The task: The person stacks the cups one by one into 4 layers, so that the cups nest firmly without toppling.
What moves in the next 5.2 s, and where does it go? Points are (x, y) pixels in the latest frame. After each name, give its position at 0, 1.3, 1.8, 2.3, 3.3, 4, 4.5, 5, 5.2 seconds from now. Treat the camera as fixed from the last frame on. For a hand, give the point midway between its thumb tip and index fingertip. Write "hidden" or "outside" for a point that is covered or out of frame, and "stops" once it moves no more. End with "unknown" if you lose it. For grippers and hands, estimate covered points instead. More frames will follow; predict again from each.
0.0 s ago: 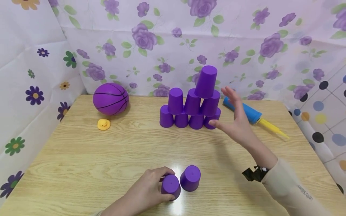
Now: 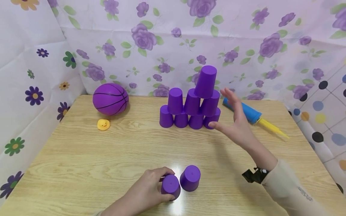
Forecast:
purple plastic cup: (171, 187) (159, 135) (157, 109) (165, 92) (185, 80) stops
purple plastic cup: (190, 178) (190, 178) (190, 178) (190, 177) (190, 179) (191, 180) (196, 169) (198, 125) (203, 109)
left hand: (173, 185) (158, 132) (151, 104) (161, 88) (182, 74) (186, 74) stops
right hand: (214, 106) (189, 166) (185, 171) (185, 173) (185, 176) (185, 176) (190, 164) (196, 120) (201, 104)

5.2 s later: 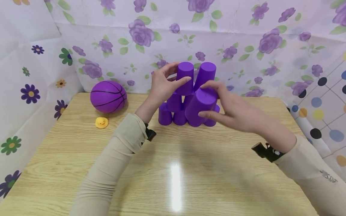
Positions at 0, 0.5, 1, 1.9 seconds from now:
purple plastic cup: (201, 107) (205, 68) (202, 50) (199, 50)
right hand: (200, 102) (204, 65) (199, 43) (195, 41)

